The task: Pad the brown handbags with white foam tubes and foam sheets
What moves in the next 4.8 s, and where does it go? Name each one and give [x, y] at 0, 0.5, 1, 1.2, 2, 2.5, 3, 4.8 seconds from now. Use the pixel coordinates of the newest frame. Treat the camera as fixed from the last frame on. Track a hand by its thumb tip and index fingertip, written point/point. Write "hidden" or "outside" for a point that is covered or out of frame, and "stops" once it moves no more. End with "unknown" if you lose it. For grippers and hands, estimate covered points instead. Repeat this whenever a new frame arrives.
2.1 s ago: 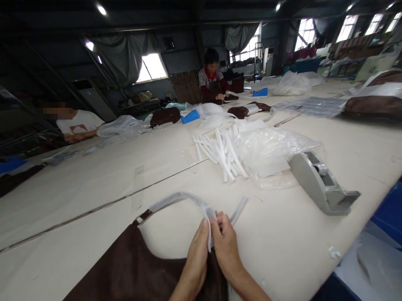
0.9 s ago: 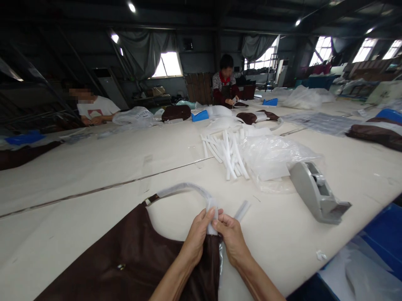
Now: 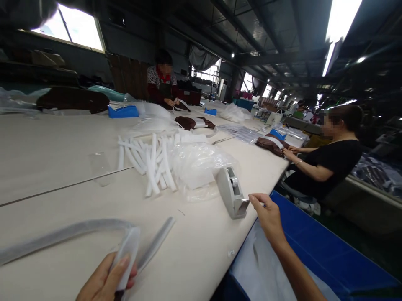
brown leather handbag: hidden hidden outside outside hidden hidden hidden [90, 291]
small white foam sheet: hidden hidden [121, 261] [124, 263] [125, 269] [120, 275] [136, 270] [124, 233]
piece of clear tape: hidden [239, 196] [245, 218] [229, 236] [133, 266] hidden hidden hidden
right hand: [249, 197]/[247, 200] [240, 190]/[242, 194] [246, 216]/[250, 224] [228, 232]/[232, 240] [131, 263]/[148, 264] [124, 267]/[132, 275] [123, 274]/[133, 273] [112, 292]/[89, 296]

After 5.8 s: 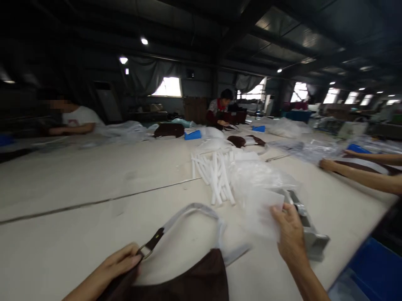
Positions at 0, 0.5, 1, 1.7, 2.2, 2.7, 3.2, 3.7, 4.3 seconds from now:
brown leather handbag: [179, 284] outside outside outside outside outside outside outside outside
small white foam sheet: [222, 236] [211, 241] [198, 248] [205, 243] [200, 245] hidden hidden hidden hidden
small white foam sheet: [263, 213] [157, 262] [151, 268] [144, 253] [141, 250] [139, 253] [141, 249] [139, 251] [138, 256]
left hand: [143, 249]/[136, 272] [129, 257]/[131, 261] [128, 265]/[129, 268] [136, 262]/[127, 264] [131, 265]/[140, 248] [132, 267]/[147, 240] [135, 267]/[143, 266] [137, 260]/[150, 254] [131, 263]/[139, 254]
right hand: [271, 208]/[274, 207] [151, 247]/[158, 249] [156, 247]/[153, 245] [147, 239]/[149, 235] [147, 247]/[146, 239] [163, 245]/[152, 256] [142, 246]/[155, 243] [151, 244]/[151, 213] [147, 247]/[145, 249]

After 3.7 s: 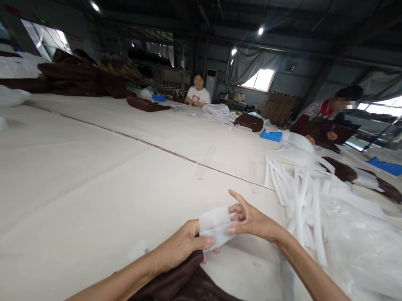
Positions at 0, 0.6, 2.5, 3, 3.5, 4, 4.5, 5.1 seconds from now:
brown leather handbag: [179, 286] [174, 288] hidden hidden [226, 284] outside outside [206, 297]
piece of clear tape: hidden hidden outside hidden outside [214, 236] hidden hidden
left hand: [219, 242]/[224, 239] [213, 239]/[216, 231] unknown
right hand: [228, 232]/[227, 195] [226, 233]/[221, 230] outside unknown

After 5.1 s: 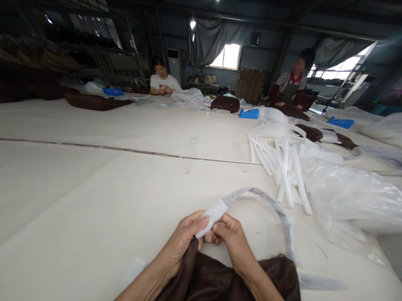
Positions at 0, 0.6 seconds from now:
brown leather handbag: [220, 283] [265, 274]
small white foam sheet: [290, 242] [295, 236]
left hand: [211, 215]/[216, 222] [219, 221]/[220, 211]
right hand: [212, 223]/[210, 228] [214, 225]/[217, 221]

